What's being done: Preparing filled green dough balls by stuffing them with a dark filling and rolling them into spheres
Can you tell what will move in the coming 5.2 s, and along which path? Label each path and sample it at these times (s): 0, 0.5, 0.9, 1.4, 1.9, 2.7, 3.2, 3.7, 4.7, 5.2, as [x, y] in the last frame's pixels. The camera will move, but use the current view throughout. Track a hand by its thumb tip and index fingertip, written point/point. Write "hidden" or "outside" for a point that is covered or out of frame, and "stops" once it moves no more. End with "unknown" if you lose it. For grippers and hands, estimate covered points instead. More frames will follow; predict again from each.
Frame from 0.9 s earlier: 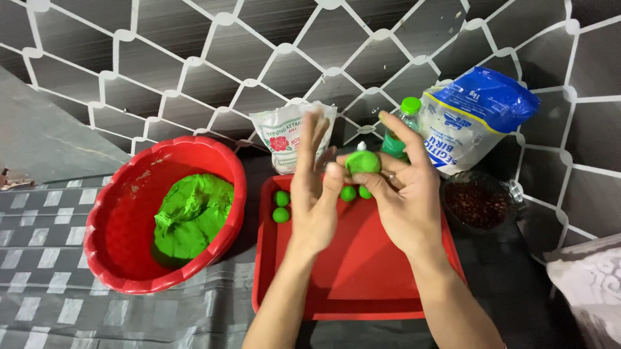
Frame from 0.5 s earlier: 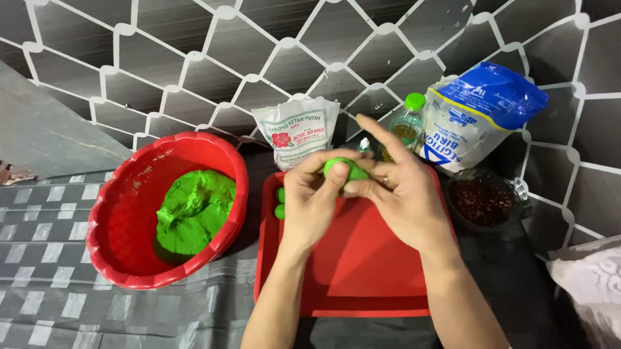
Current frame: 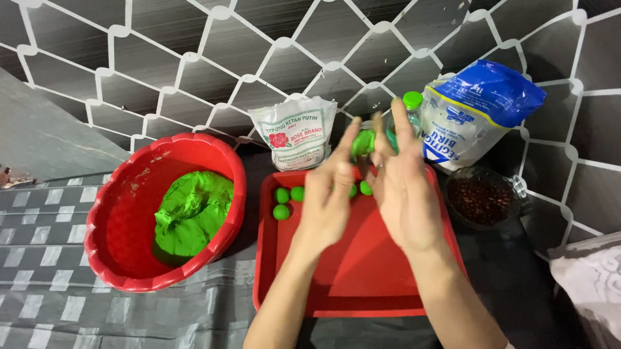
green dough ball: [364, 143] [328, 157] [369, 162] [352, 175] [358, 142] [342, 165] [340, 167] [367, 160] [328, 153] [313, 162]
left hand: [348, 163]/[353, 122] [324, 156]/[337, 144] [353, 176]/[320, 121] [342, 180]/[365, 154] [329, 163]/[345, 122] [315, 191]/[333, 118] [339, 174]/[362, 165] [340, 172]/[344, 131] [326, 156]/[321, 137] [309, 155]/[322, 148]
right hand: [402, 154]/[396, 105] [374, 170]/[373, 130] [361, 169]/[386, 116] [348, 187]/[359, 124] [363, 168]/[391, 109] [346, 180]/[363, 130] [352, 180]/[351, 131] [376, 162]/[377, 119] [387, 179]/[399, 104] [415, 151]/[382, 115]

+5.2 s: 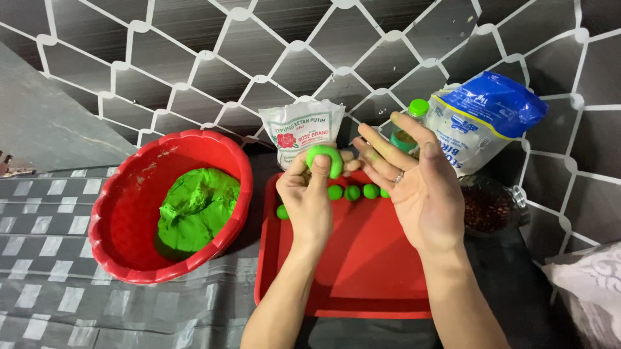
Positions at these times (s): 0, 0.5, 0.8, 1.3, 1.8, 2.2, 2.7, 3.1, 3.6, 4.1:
green dough ball: [325, 160] [359, 165] [282, 156] [276, 154] [290, 164] [347, 155] [462, 129] [392, 138] [438, 146] [353, 169]
left hand: [323, 152]/[335, 146] [345, 170]/[354, 181] [256, 182]/[298, 133] [249, 174]/[296, 143] [317, 152]/[310, 150] [303, 153]/[365, 132] [272, 167]/[319, 109] [285, 177]/[338, 122] [275, 170]/[337, 117] [268, 165]/[370, 131]
right hand: [428, 150]/[395, 117] [433, 183]/[426, 110] [491, 164]/[471, 96] [507, 173]/[499, 96] [448, 188]/[440, 111] [397, 161]/[384, 143] [453, 143]/[456, 115] [407, 161]/[397, 122] [423, 164]/[426, 134] [355, 183]/[361, 148]

